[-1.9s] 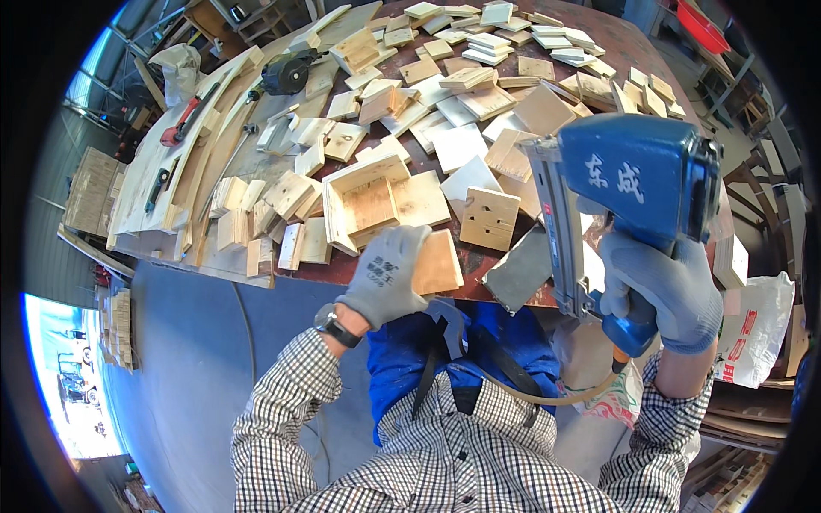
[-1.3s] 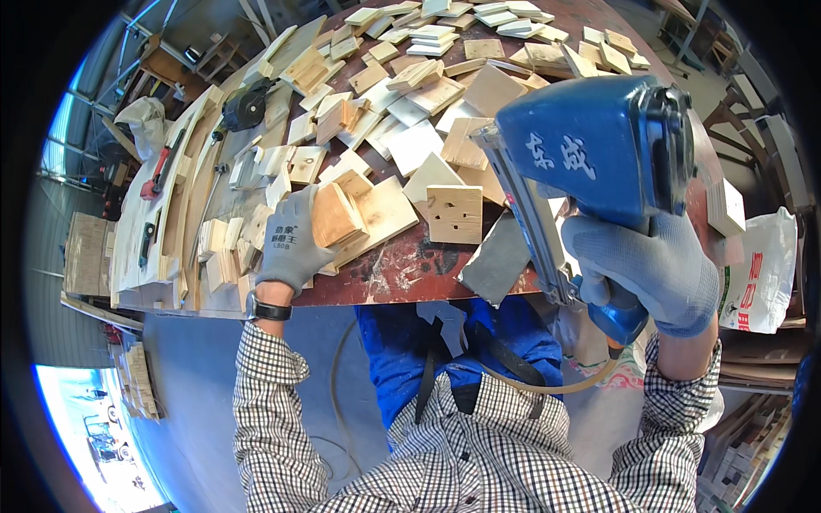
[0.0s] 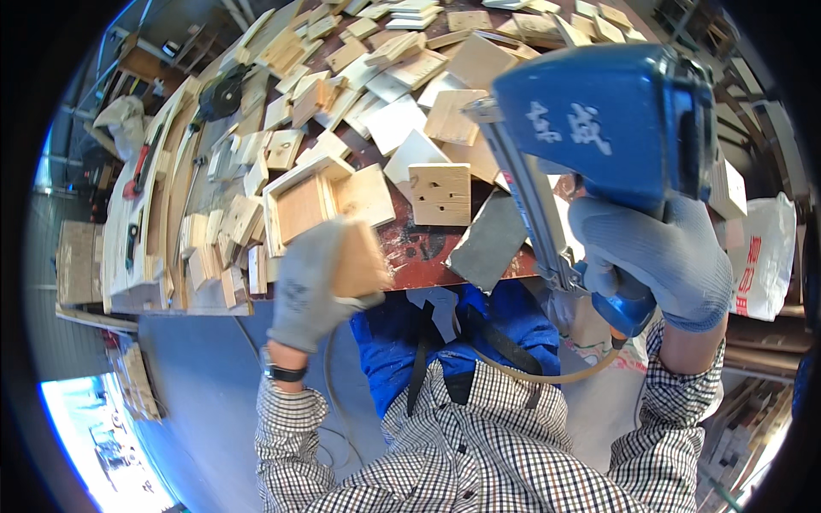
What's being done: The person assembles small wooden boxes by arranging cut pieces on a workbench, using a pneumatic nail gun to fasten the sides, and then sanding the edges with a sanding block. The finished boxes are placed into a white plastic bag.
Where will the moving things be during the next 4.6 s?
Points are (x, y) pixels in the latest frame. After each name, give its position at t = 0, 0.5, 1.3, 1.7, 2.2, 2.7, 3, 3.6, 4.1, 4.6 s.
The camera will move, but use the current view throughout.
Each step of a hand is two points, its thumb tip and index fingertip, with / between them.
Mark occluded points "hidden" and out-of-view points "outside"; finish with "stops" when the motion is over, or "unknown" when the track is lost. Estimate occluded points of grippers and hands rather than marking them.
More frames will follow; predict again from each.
blue pneumatic nail gun: (603, 167) (555, 159) (387, 77) (431, 89) (352, 71) (308, 170) (303, 176) (309, 205) (318, 209) (317, 189)
orange square plywood tile: (357, 262) (402, 264) stops
left hand: (376, 294)/(338, 221) (313, 246)/(271, 221) (322, 237)/(293, 226) (321, 239)/(293, 232) (312, 247)/(269, 224) (340, 200)/(269, 184) (336, 193)/(271, 180) (318, 256)/(293, 206) (321, 236)/(294, 208) (317, 234)/(290, 213)
right hand: (582, 220)/(580, 212) (570, 210)/(566, 206) (417, 103)/(435, 61) (453, 116)/(464, 85) (393, 131)/(410, 82) (347, 208)/(361, 181) (340, 216)/(357, 176) (337, 226)/(367, 218) (339, 219)/(363, 209) (343, 213)/(372, 210)

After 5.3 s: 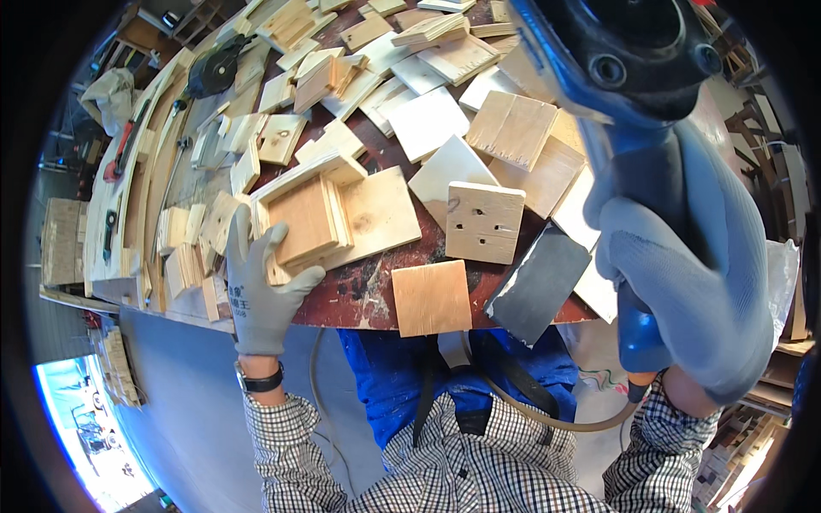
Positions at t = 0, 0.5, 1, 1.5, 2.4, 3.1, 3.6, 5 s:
blue pneumatic nail gun: (629, 115) (615, 72) (627, 99) (625, 93) (623, 90) (628, 115) stops
orange square plywood tile: (303, 221) (303, 221) (303, 221) (303, 221) (303, 221) (303, 221) (301, 221) (317, 233)
layered plywood block: (316, 226) (316, 226) (316, 226) (316, 226) (316, 226) (316, 226) (310, 228) (324, 240)
left hand: (320, 272)/(277, 226) (318, 270)/(274, 173) (314, 267)/(272, 174) (322, 275)/(274, 176) (336, 256)/(268, 216) (331, 252)/(288, 216) (336, 262)/(264, 219) (353, 283)/(301, 254)
right hand: (599, 226)/(598, 167) (614, 111)/(632, 88) (613, 121)/(639, 109) (602, 125)/(632, 112) (618, 124)/(643, 102) (404, 209)/(401, 174) (363, 246)/(346, 164) (374, 266)/(352, 202)

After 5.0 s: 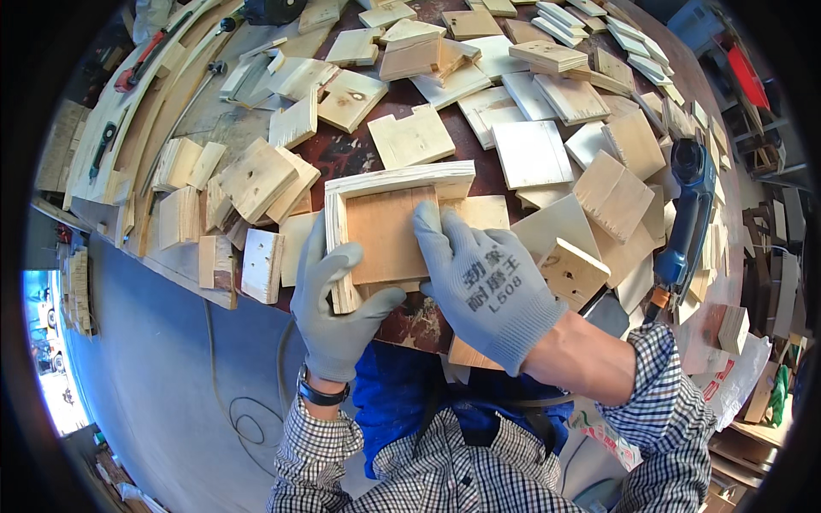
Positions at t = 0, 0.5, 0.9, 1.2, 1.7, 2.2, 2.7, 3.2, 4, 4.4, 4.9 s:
blue pneumatic nail gun: (686, 205) (686, 205) (686, 205) (686, 205) (686, 205) (681, 190) (791, 222) (553, 184) (519, 194) (518, 193) (485, 209)
left hand: (405, 296)/(354, 249) (416, 303)/(396, 247) (409, 282)/(394, 245) (408, 284)/(387, 242) (397, 273)/(374, 235) (424, 266)/(399, 232) (423, 270)/(397, 232) (424, 270)/(404, 234) (427, 276)/(405, 238) (427, 278)/(405, 244) (424, 268)/(319, 200)
right hand: (433, 283)/(433, 210) (443, 285)/(439, 214) (438, 278)/(439, 213) (435, 276)/(432, 209) (608, 179)/(630, 153) (664, 196)/(683, 197) (775, 250)/(763, 202) (532, 235)/(543, 216) (505, 256)/(509, 214) (500, 255)/(513, 224) (463, 279)/(481, 238)

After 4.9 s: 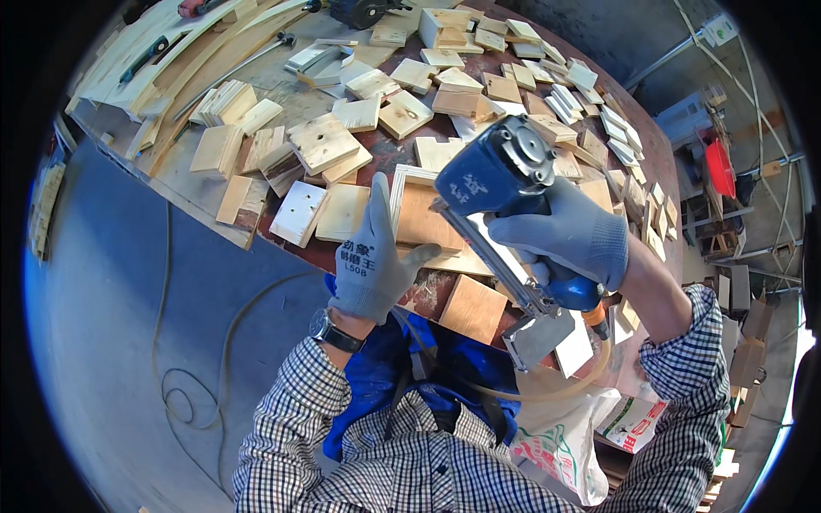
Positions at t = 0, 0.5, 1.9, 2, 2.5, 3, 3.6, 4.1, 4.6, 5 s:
blue pneumatic nail gun: (511, 203) (489, 212) (678, 322) (676, 332) (660, 333) (651, 337) (637, 316) (625, 271) (536, 193) (530, 187)
orange square plywood tile: (473, 309) (473, 309) (477, 310) (472, 306) (452, 230) (424, 200) (419, 200) (436, 204) (435, 204) (424, 203)
left hand: (432, 252)/(375, 176) (435, 256)/(379, 184) (463, 343)/(485, 290) (455, 336)/(479, 285) (446, 271)/(465, 208) (422, 242)/(431, 165) (408, 238)/(427, 156) (436, 240)/(399, 188) (431, 240)/(426, 215) (434, 245)/(428, 218)
right hand: (495, 236)/(496, 225) (475, 251)/(475, 226) (664, 331)/(654, 316) (662, 344)/(653, 328) (642, 347)/(639, 337) (634, 356)/(629, 345) (618, 341)/(610, 327) (609, 296)/(604, 291) (517, 216)/(522, 224) (520, 212)/(527, 224)

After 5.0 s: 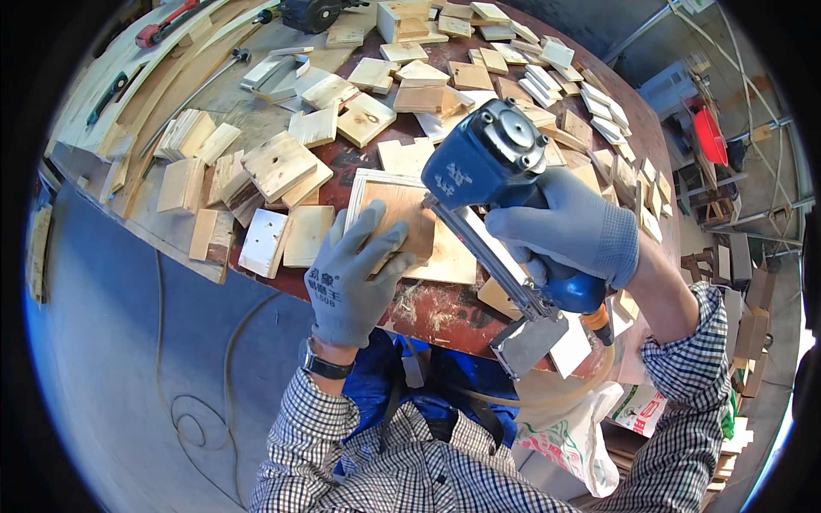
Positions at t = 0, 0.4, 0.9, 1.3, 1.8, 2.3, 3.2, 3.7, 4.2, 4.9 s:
blue pneumatic nail gun: (503, 192) (507, 189) (509, 190) (484, 204) (456, 216) (450, 218) (663, 314) (647, 304) (648, 335) (648, 335)
orange square plywood tile: (399, 219) (399, 219) (399, 219) (399, 219) (399, 219) (399, 219) (405, 216) (420, 255) hidden hidden
layered plywood block: (403, 237) (403, 237) (403, 237) (403, 237) (403, 237) (403, 237) (402, 226) (422, 257) (443, 361) (471, 370)
left hand: (408, 260)/(398, 232) (407, 262)/(401, 231) (411, 266)/(405, 235) (416, 259)/(331, 190) (417, 253)/(342, 192) (418, 258)/(340, 197) (392, 260)/(422, 193) (409, 287)/(428, 236) (461, 399)/(436, 354) (364, 390)/(388, 298)
right hand: (493, 224)/(504, 233) (488, 231)/(489, 213) (489, 226)/(492, 214) (470, 249)/(468, 221) (447, 265)/(446, 226) (434, 262)/(438, 253) (651, 316)/(663, 325) (639, 297)/(643, 306) (573, 334)/(601, 313) (446, 433)/(522, 353)

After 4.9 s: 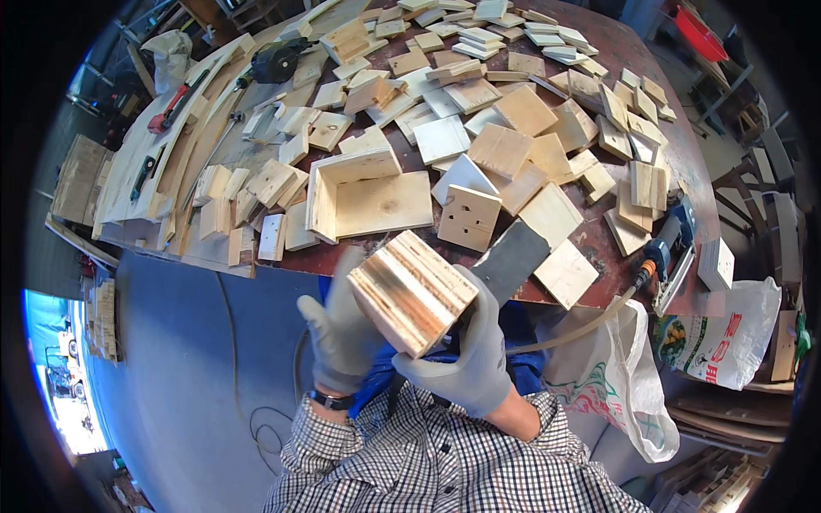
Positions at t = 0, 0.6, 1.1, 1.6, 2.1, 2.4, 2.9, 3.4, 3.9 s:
layered plywood block: (412, 292) (328, 288) (311, 265) (344, 284) (342, 293) (336, 287) (371, 308) (342, 273) (336, 283)
dark gray sanding block: (511, 262) (511, 261) (516, 256) (537, 267) (377, 307) (365, 293) (434, 218) (359, 295) (379, 299)
left hand: (305, 306)/(346, 249) (278, 321)/(301, 253) (290, 307)/(279, 232) (304, 292)/(356, 260) (299, 279)/(367, 258) (321, 271)/(369, 251) (309, 283)/(367, 259) (304, 268)/(360, 248) (308, 277)/(365, 256)
right hand: (397, 358)/(455, 267) (488, 261)/(542, 233) (496, 266)/(538, 234) (522, 289)/(552, 241) (393, 344)/(357, 295) (381, 325)/(355, 277) (427, 246)/(432, 176) (388, 318)/(346, 271) (401, 329)/(359, 268)

